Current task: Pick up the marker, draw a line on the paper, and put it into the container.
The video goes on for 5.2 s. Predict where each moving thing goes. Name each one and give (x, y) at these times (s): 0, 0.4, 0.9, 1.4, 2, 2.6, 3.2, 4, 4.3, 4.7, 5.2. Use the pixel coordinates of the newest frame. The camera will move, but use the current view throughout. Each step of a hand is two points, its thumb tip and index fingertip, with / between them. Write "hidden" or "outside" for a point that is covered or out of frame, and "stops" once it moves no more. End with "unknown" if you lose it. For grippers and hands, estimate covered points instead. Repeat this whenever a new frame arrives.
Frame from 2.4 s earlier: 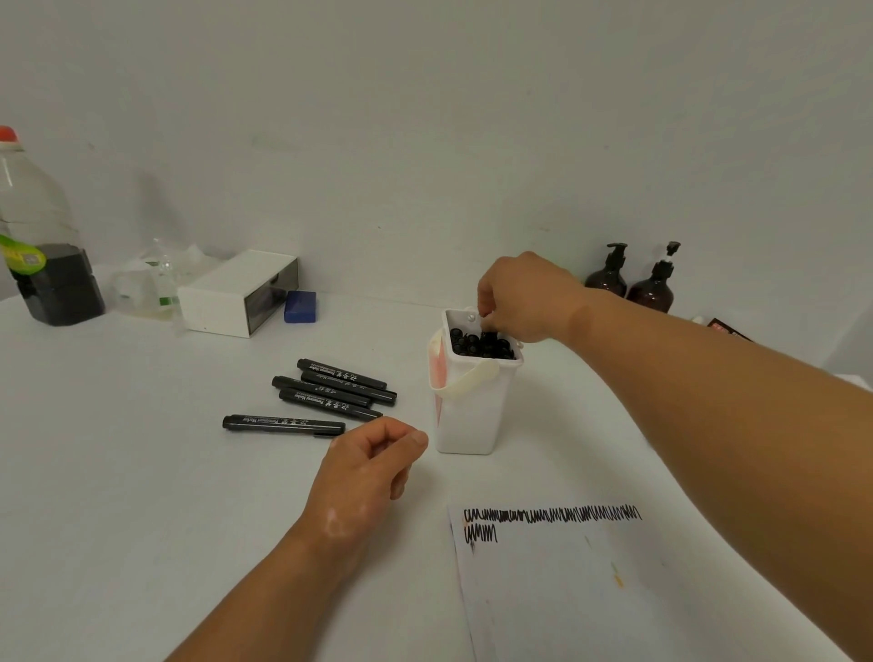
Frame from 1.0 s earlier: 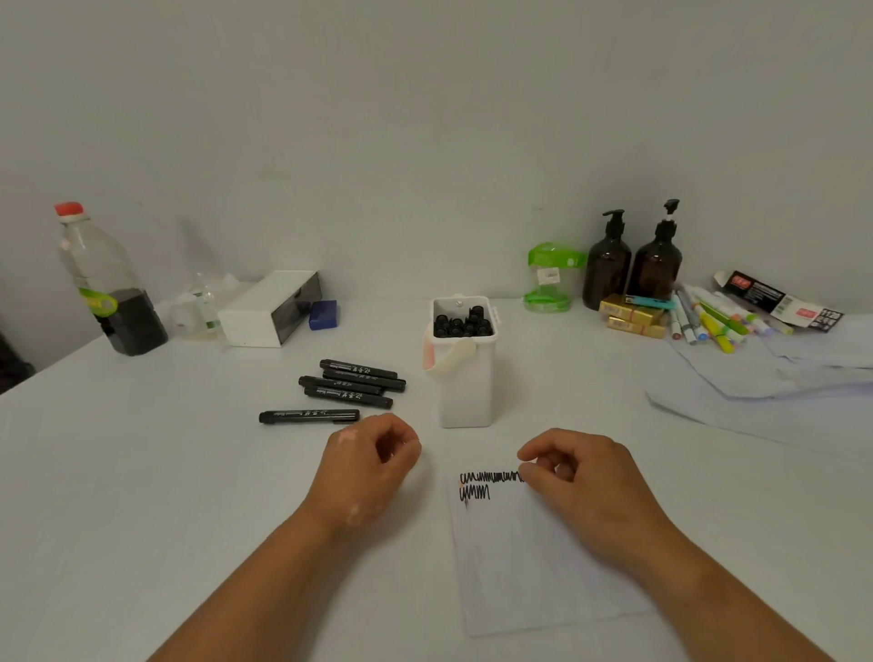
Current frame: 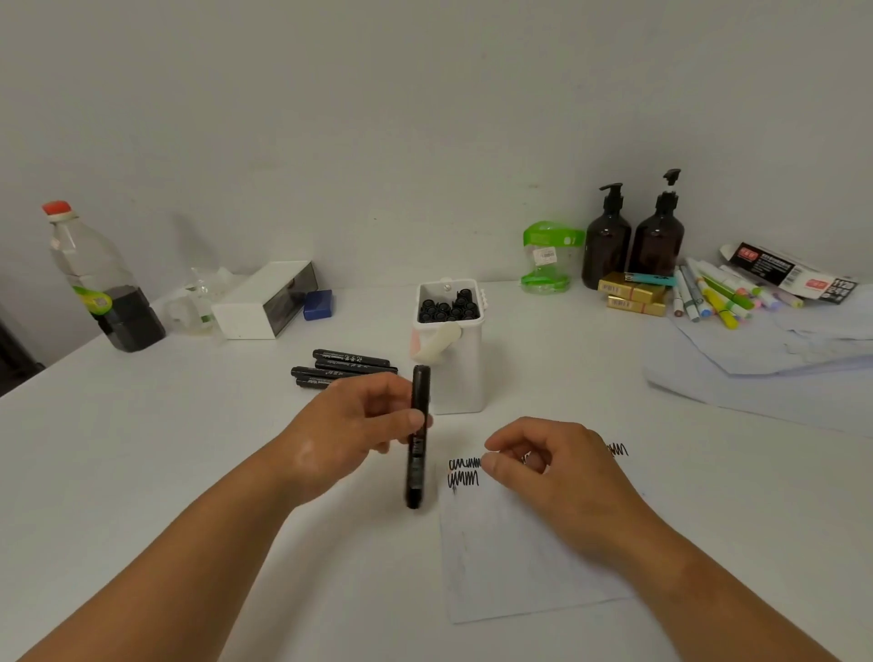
black marker: (417, 437) (456, 431) (482, 435) (498, 439) (513, 439) (532, 445) (529, 447) (536, 441) (549, 433) (555, 412) (540, 408)
left hand: (423, 420)/(426, 408) (432, 433)/(434, 406) (462, 450)/(478, 426) (478, 458)/(476, 463) (496, 471)/(490, 434) (486, 519)/(479, 453) (487, 517)/(477, 451) (487, 517)/(477, 453) (485, 513)/(474, 441) (423, 430)/(422, 385) (447, 443)/(451, 421)
right hand: (484, 456)/(489, 455) (486, 451)/(488, 436) (487, 438)/(483, 425) (474, 454)/(476, 444) (487, 445)/(502, 445) (496, 462)/(493, 454) (496, 462)/(493, 456) (504, 454)/(504, 456) (508, 445)/(508, 445) (517, 421)/(526, 423) (531, 399)/(535, 406)

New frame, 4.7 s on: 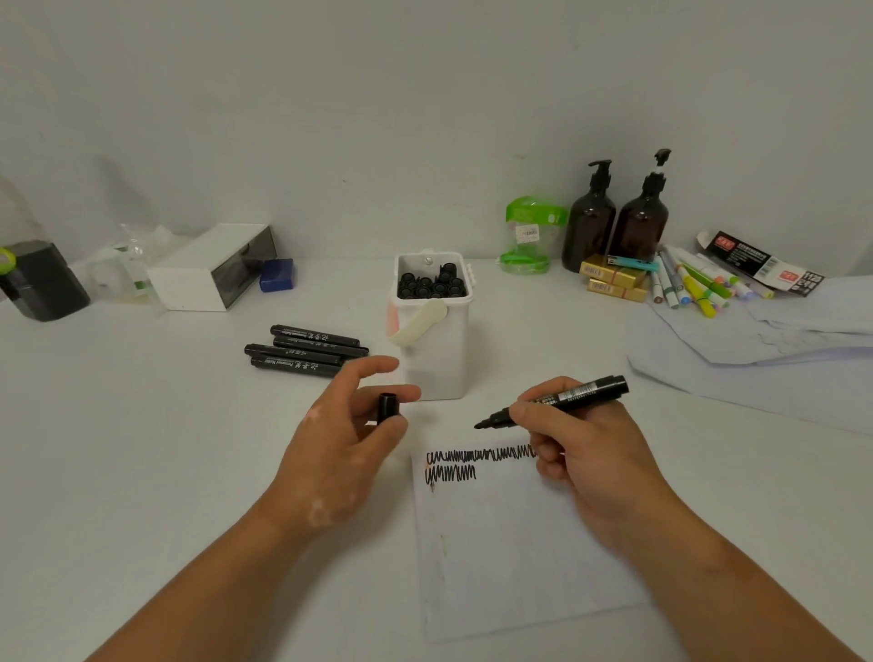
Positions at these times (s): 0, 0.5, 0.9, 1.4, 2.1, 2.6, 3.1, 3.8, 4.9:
black marker: (552, 404) (540, 400) (491, 428) (476, 439) (462, 434) (438, 429) (459, 443) (507, 203) (430, 263)
left hand: (401, 421)/(402, 370) (430, 437)/(435, 411) (446, 450)/(452, 426) (434, 429)/(432, 445) (440, 432)/(426, 428) (445, 431)/(453, 410) (452, 452)/(464, 444) (396, 412)/(405, 411) (393, 408)/(400, 413)
right hand: (508, 413)/(519, 414) (527, 389)/(533, 398) (495, 432)/(485, 412) (482, 447)/(482, 430) (477, 448)/(480, 435) (447, 475)/(453, 460) (492, 432)/(486, 424) (541, 167)/(537, 167) (432, 244)/(425, 241)

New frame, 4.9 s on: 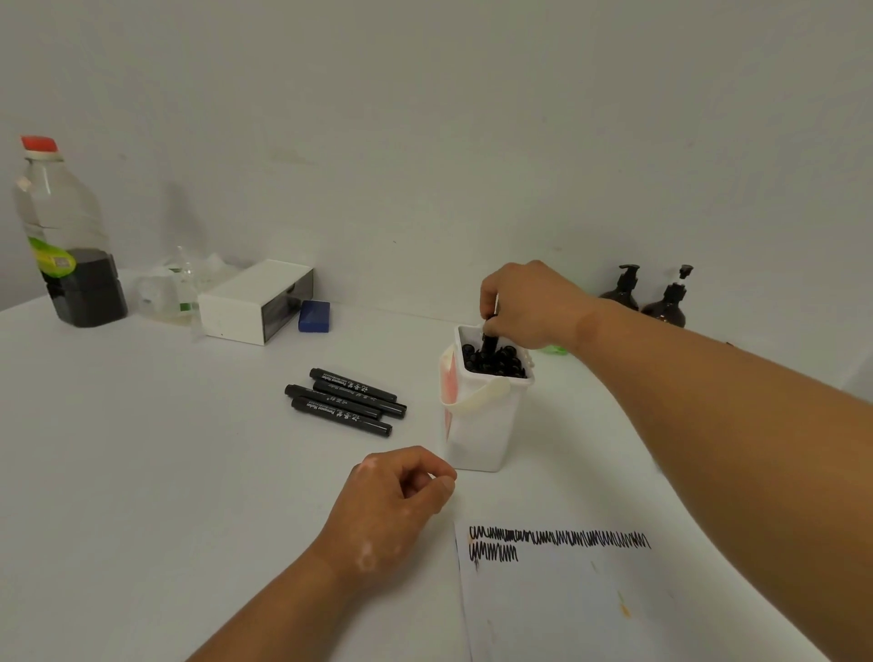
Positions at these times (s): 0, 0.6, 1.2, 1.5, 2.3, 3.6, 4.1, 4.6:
black marker: (341, 418) (341, 418) (341, 418) (341, 418) (362, 422) (541, 512) (574, 531) (583, 539)
left hand: (448, 477)/(457, 483) (447, 476)/(457, 478) (437, 473)/(448, 471) (437, 491)/(450, 497) (361, 424)/(376, 408) (508, 532)/(523, 505) (562, 549)/(545, 562) (576, 553)/(552, 556)
right hand: (494, 322)/(489, 318) (503, 326)/(496, 341) (591, 425)/(589, 430) (567, 513)/(565, 512) (561, 523)/(561, 522) (568, 518)/(579, 504) (554, 542)/(556, 541) (572, 551)/(567, 551)

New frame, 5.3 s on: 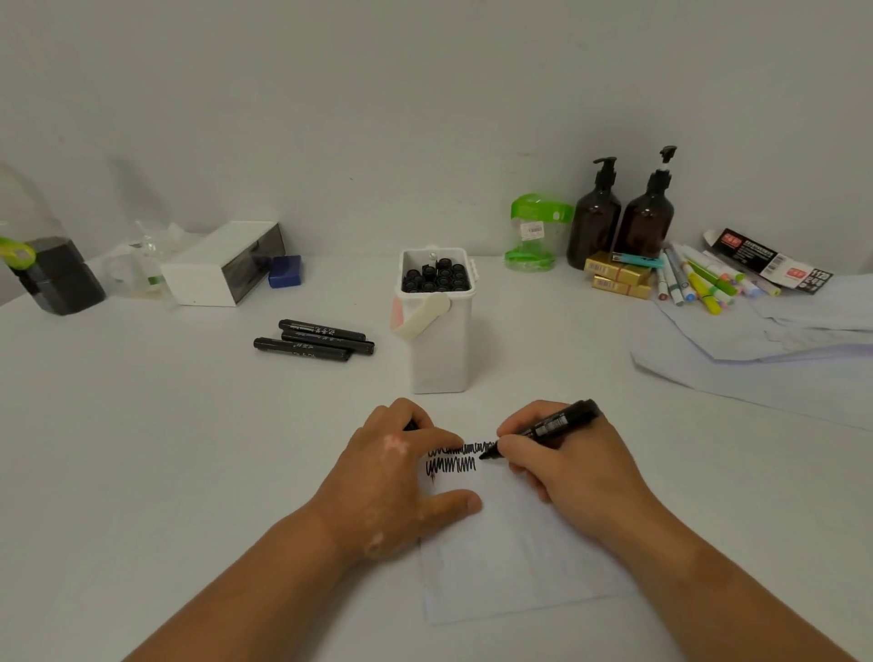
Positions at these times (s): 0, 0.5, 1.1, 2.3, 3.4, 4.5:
black marker: (540, 430) (535, 434) (543, 427) (580, 392) (489, 427) (471, 433)
left hand: (484, 501)/(470, 433) (482, 499)/(468, 430) (482, 498)/(467, 430) (398, 438)/(437, 392) (441, 448)/(445, 436) (422, 400)/(403, 444)
right hand: (503, 443)/(498, 436) (499, 447)/(496, 442) (507, 439)/(504, 434) (536, 394)/(548, 402) (505, 437)/(493, 421) (467, 450)/(481, 436)

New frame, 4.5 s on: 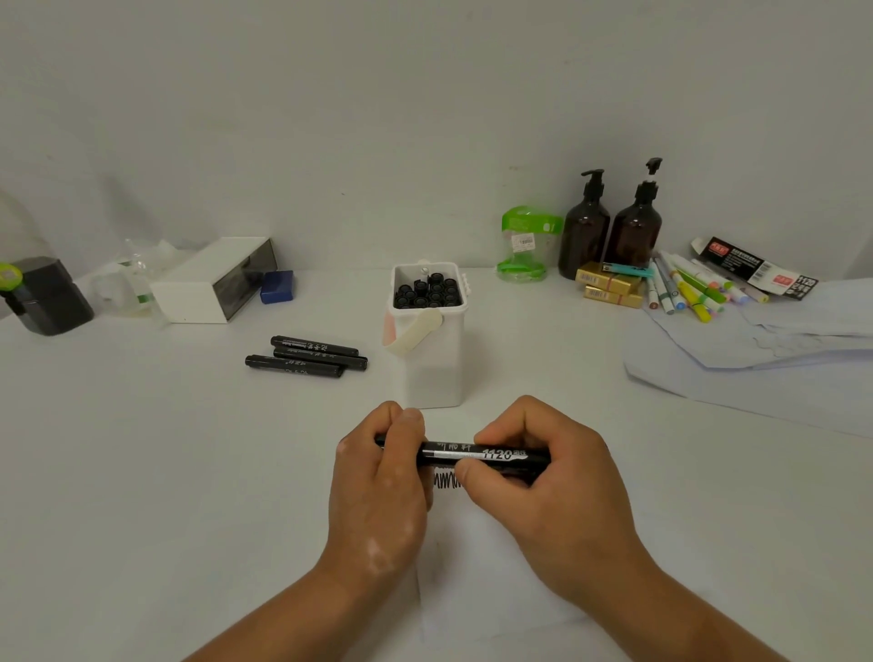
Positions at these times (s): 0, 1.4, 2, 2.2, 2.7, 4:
black marker: (464, 455) (548, 340) (436, 209) (442, 230) (444, 277) hidden
left hand: (415, 418)/(397, 464) (390, 397)/(394, 416) (369, 391)/(371, 404) (374, 393)/(377, 406) (376, 394)/(377, 409) (318, 390)/(327, 377)
right hand: (461, 469)/(475, 455) (597, 326)/(580, 323) (433, 171)/(430, 166) (436, 197)/(433, 193) (442, 251)/(445, 249) (498, 439)/(505, 452)

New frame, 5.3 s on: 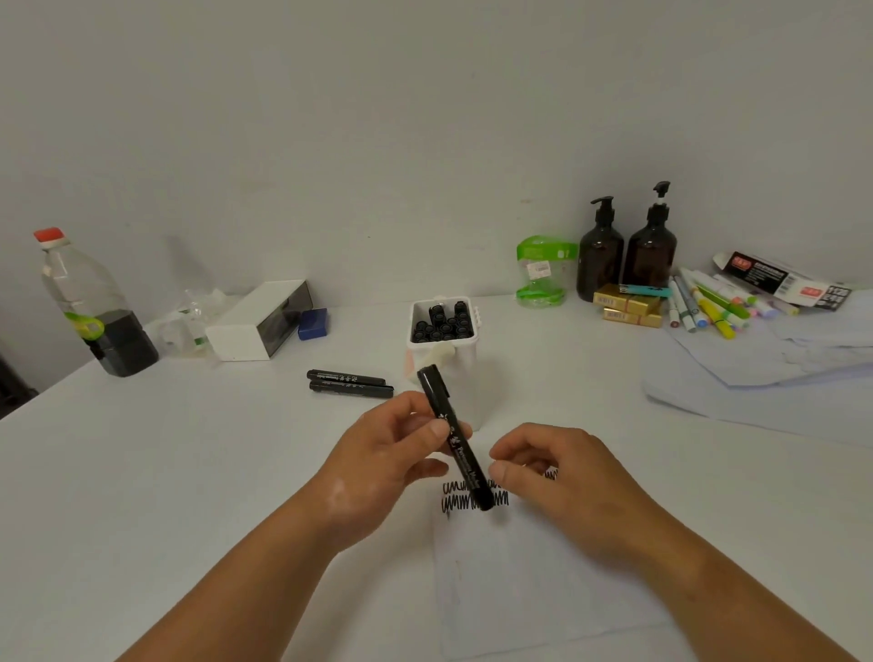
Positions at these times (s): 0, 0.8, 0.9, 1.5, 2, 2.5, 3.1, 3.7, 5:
black marker: (456, 437) (483, 458) (491, 453) (493, 456) (582, 412) (547, 464) (546, 470) (550, 466) (574, 429)
left hand: (444, 425)/(453, 419) (471, 470)/(483, 458) (477, 468)/(488, 461) (487, 468)/(489, 478) (501, 517)/(483, 451) (494, 530)/(481, 467) (494, 531)/(486, 469) (493, 532)/(485, 469) (453, 464)/(452, 436)
right hand: (491, 471)/(492, 467) (499, 450)/(500, 445) (493, 456)/(490, 448) (485, 449)/(487, 452) (569, 403)/(566, 409) (513, 475)/(518, 475) (519, 483)/(517, 480) (520, 476)/(523, 477) (581, 417)/(557, 419)

